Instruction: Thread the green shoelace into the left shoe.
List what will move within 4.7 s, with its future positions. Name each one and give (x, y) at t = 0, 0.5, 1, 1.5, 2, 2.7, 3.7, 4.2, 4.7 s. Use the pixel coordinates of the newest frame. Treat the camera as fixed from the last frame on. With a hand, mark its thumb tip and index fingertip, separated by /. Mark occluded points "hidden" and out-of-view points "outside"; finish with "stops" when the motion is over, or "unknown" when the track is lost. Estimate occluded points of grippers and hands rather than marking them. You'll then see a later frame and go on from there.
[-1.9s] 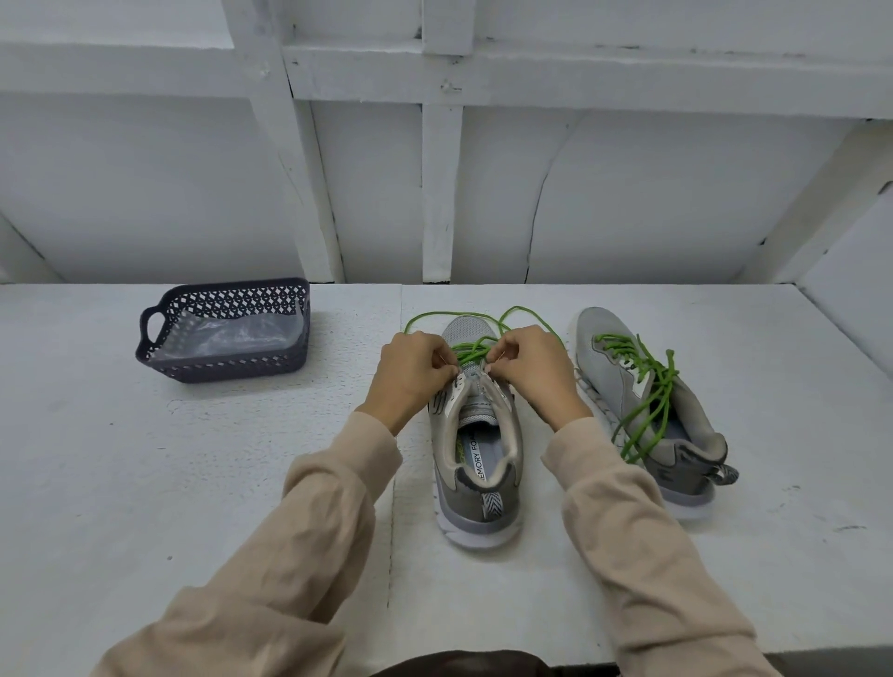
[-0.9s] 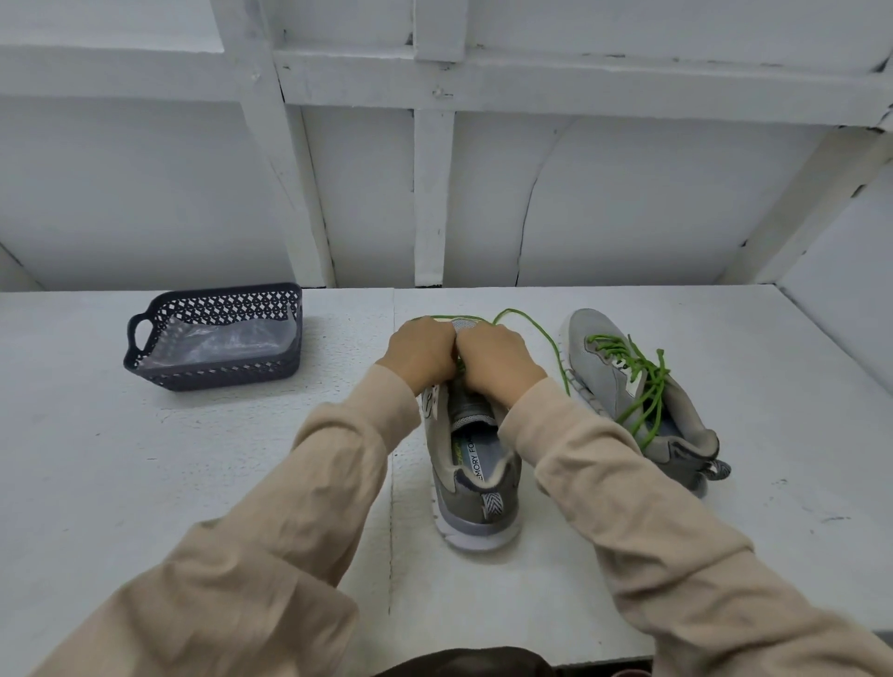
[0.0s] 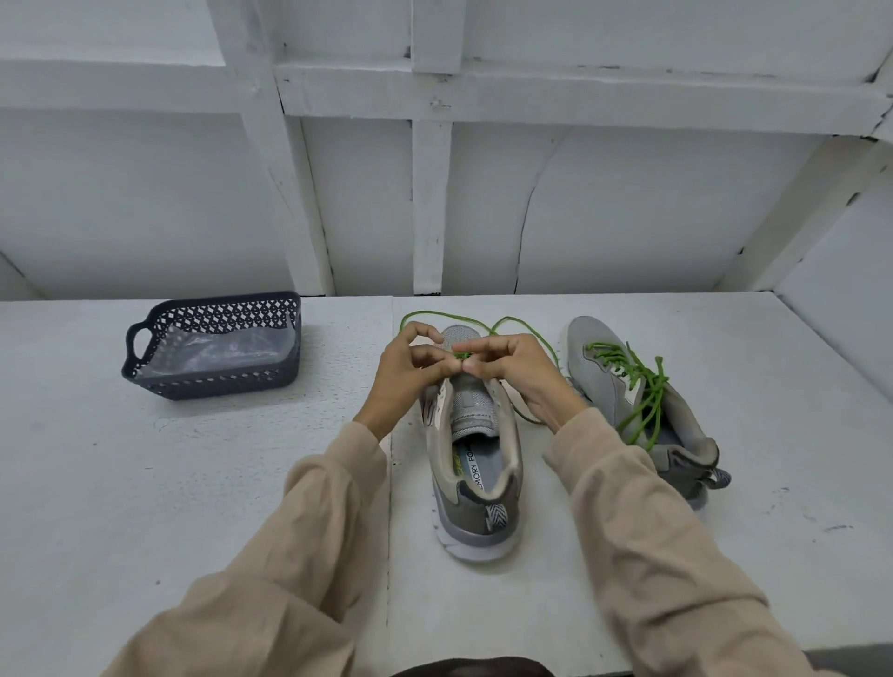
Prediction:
green shoelace: (463, 352) (456, 357) (463, 327) (463, 301) (470, 326) (463, 293) (463, 336) (457, 339) (467, 272)
left hand: (457, 365)/(440, 345) (472, 374)/(464, 349) (483, 373)/(480, 366) (444, 354)/(451, 325) (421, 329)/(413, 305) (483, 341)/(479, 312) (468, 328)/(490, 353) (490, 347)/(488, 365) (499, 361)/(495, 370)
right hand: (466, 372)/(456, 347) (460, 363)/(454, 356) (457, 243)/(452, 240) (478, 115)/(473, 107) (484, 194)/(480, 184) (455, 163)/(450, 155) (467, 303)/(485, 319) (451, 319)/(462, 317) (472, 168)/(476, 170)

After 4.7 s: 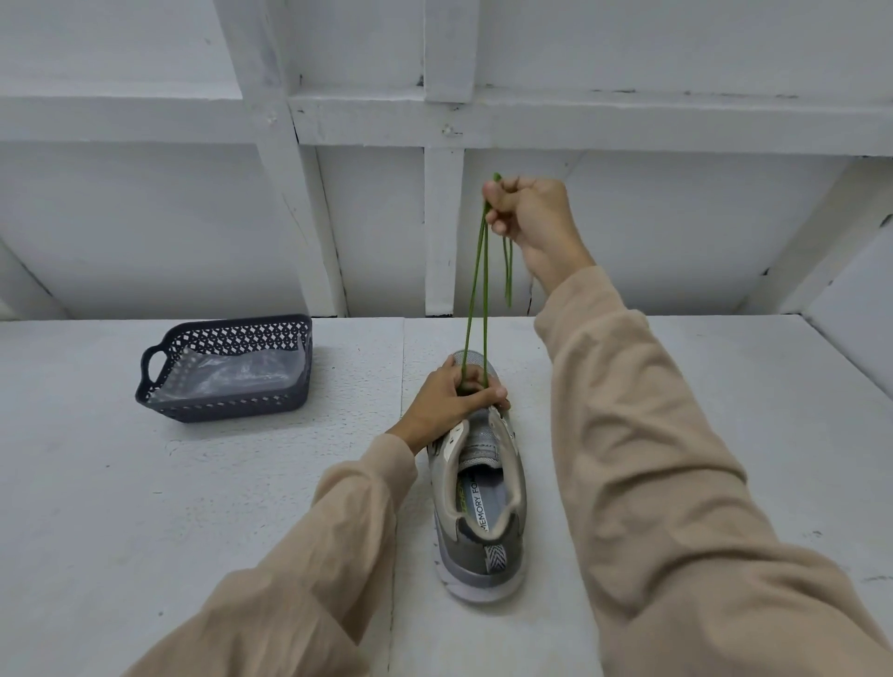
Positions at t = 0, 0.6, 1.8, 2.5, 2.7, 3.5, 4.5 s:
green shoelace: (477, 300) (465, 373) (469, 368) (467, 383) (469, 384) (466, 381) (475, 375)
left hand: (509, 391)/(504, 400) (501, 394)/(497, 390) (474, 368)/(470, 372) (438, 321)/(437, 306) (397, 276)/(388, 253) (387, 244)/(380, 225) (495, 285)/(490, 284)
right hand: (483, 197)/(486, 199) (458, 353)/(475, 368) (471, 305)/(472, 306) (568, 267)/(576, 265) (612, 237)/(610, 231) (459, 330)/(464, 336) (506, 256)/(489, 251)

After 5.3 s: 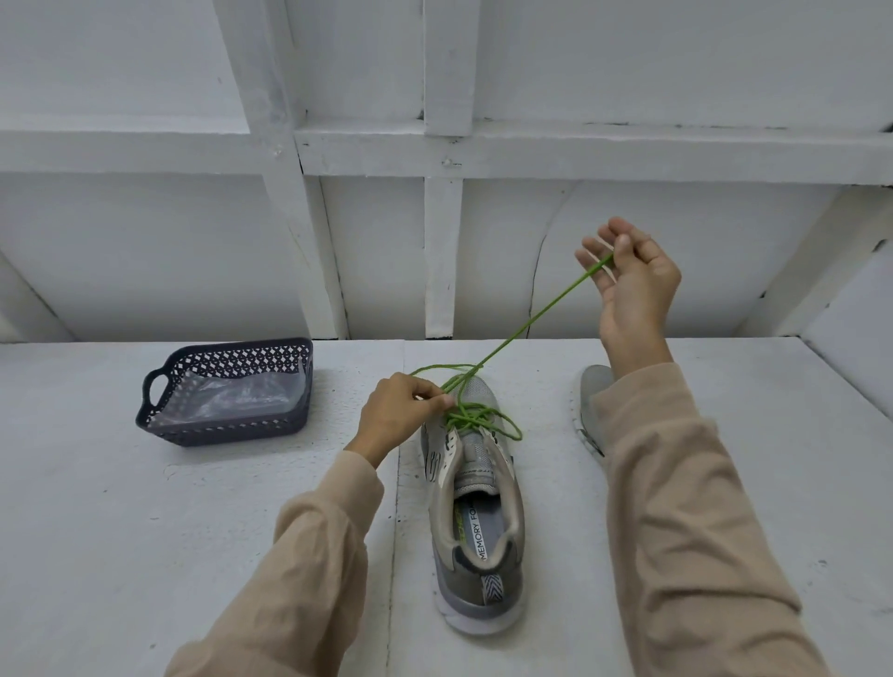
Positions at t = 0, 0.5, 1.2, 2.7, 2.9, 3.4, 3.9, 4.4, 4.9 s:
left hand: (455, 396)/(451, 403) (410, 383)/(420, 370) (441, 425)/(438, 432) (476, 425)/(469, 430) (475, 432)/(476, 431) (477, 437)/(486, 430) (488, 433)/(477, 441) (484, 435)/(475, 440) (487, 433)/(482, 442)
right hand: (619, 243)/(606, 230) (602, 267)/(582, 258) (496, 424)/(496, 425) (503, 423)/(495, 430) (504, 425)/(499, 430) (509, 426)/(498, 429) (517, 433)/(507, 437) (506, 432)/(497, 435) (501, 428)/(491, 434)

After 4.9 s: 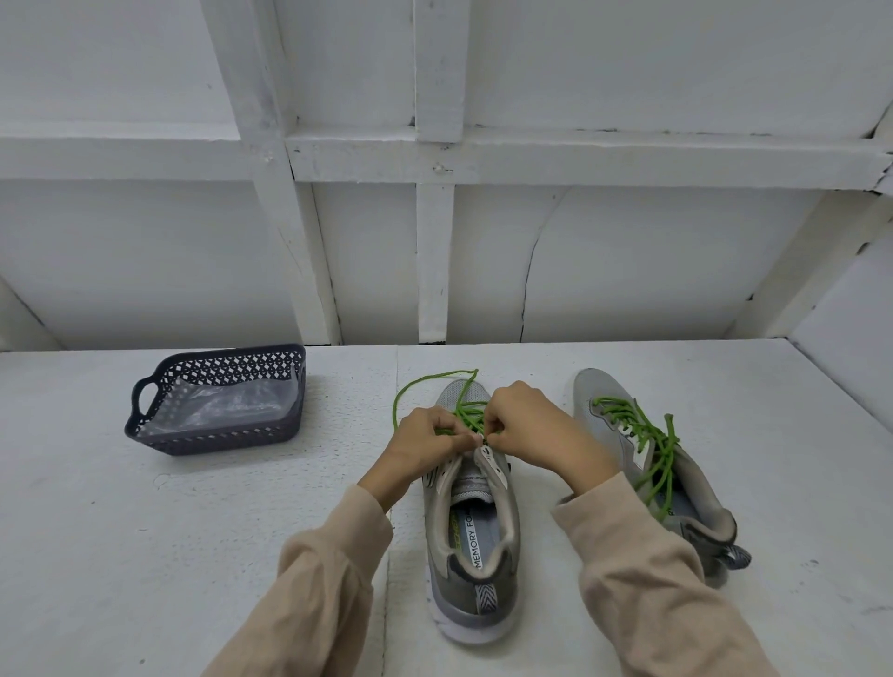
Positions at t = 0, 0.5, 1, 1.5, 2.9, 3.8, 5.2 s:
left hand: (481, 438)/(476, 447) (477, 447)/(474, 444) (441, 430)/(458, 425) (466, 436)/(461, 431) (480, 432)/(460, 413) (506, 447)/(492, 421) (485, 398)/(501, 410)
right hand: (495, 432)/(485, 439) (478, 427)/(492, 437) (476, 432)/(467, 432) (481, 433)/(478, 421) (476, 431)/(472, 420) (477, 420)/(469, 420) (454, 391)/(482, 414)

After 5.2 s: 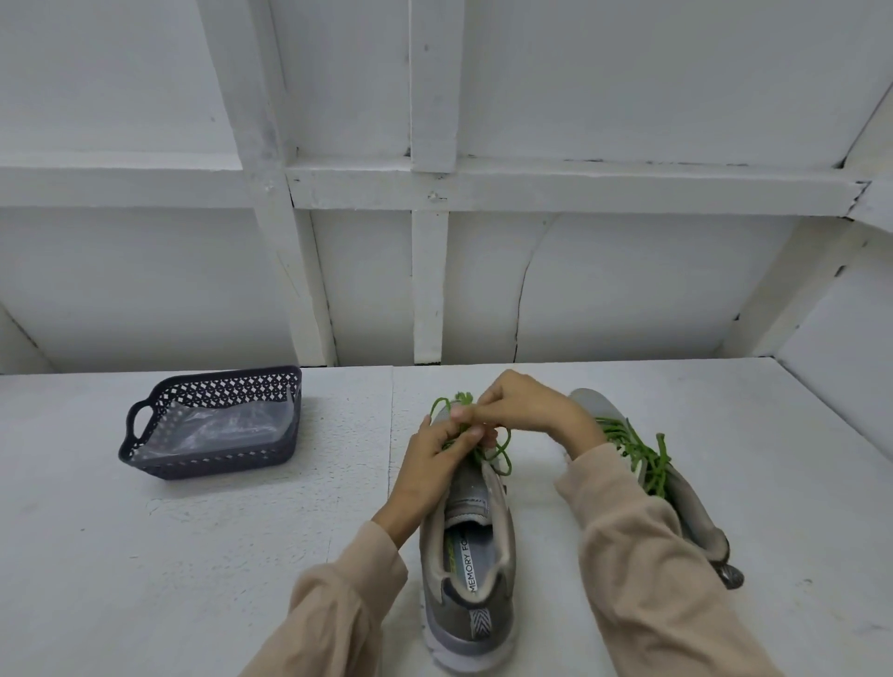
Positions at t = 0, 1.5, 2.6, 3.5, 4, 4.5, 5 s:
green shoelace: (467, 422) (464, 435) (458, 414) (453, 438) (457, 437) (456, 435) (465, 436)
left hand: (479, 419)/(496, 431) (509, 448)/(499, 434) (499, 455)/(470, 435) (401, 387)/(402, 386) (389, 380)/(381, 361) (401, 366)/(396, 345) (335, 370)/(332, 357)
right hand: (449, 412)/(477, 435) (451, 413)/(463, 433) (433, 334)/(439, 340) (588, 336)/(595, 333) (568, 352)/(565, 326) (435, 390)/(439, 395) (517, 424)/(518, 431)

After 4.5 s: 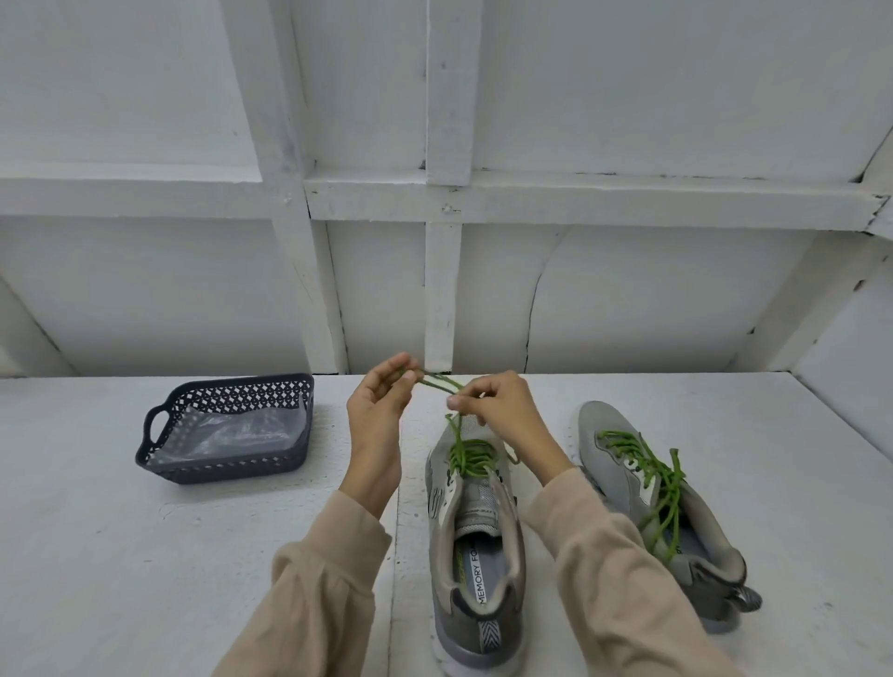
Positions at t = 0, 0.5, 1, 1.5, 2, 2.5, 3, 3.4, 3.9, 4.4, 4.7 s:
left hand: (414, 376)/(409, 356) (348, 379)/(346, 366) (402, 388)/(377, 362) (366, 376)/(362, 363) (455, 476)/(459, 473) (447, 483)/(456, 478) (452, 471)/(460, 473) (456, 478)/(460, 474) (452, 484)/(462, 475) (486, 491)/(469, 471) (469, 480)/(470, 475)
right hand: (447, 400)/(451, 406) (528, 436)/(528, 443) (438, 413)/(444, 396) (457, 434)/(460, 437) (514, 456)/(504, 449) (502, 471)/(502, 468) (517, 468)/(521, 475) (519, 475)/(523, 480) (508, 474)/(511, 480) (479, 468)/(490, 476) (484, 482)/(475, 476)

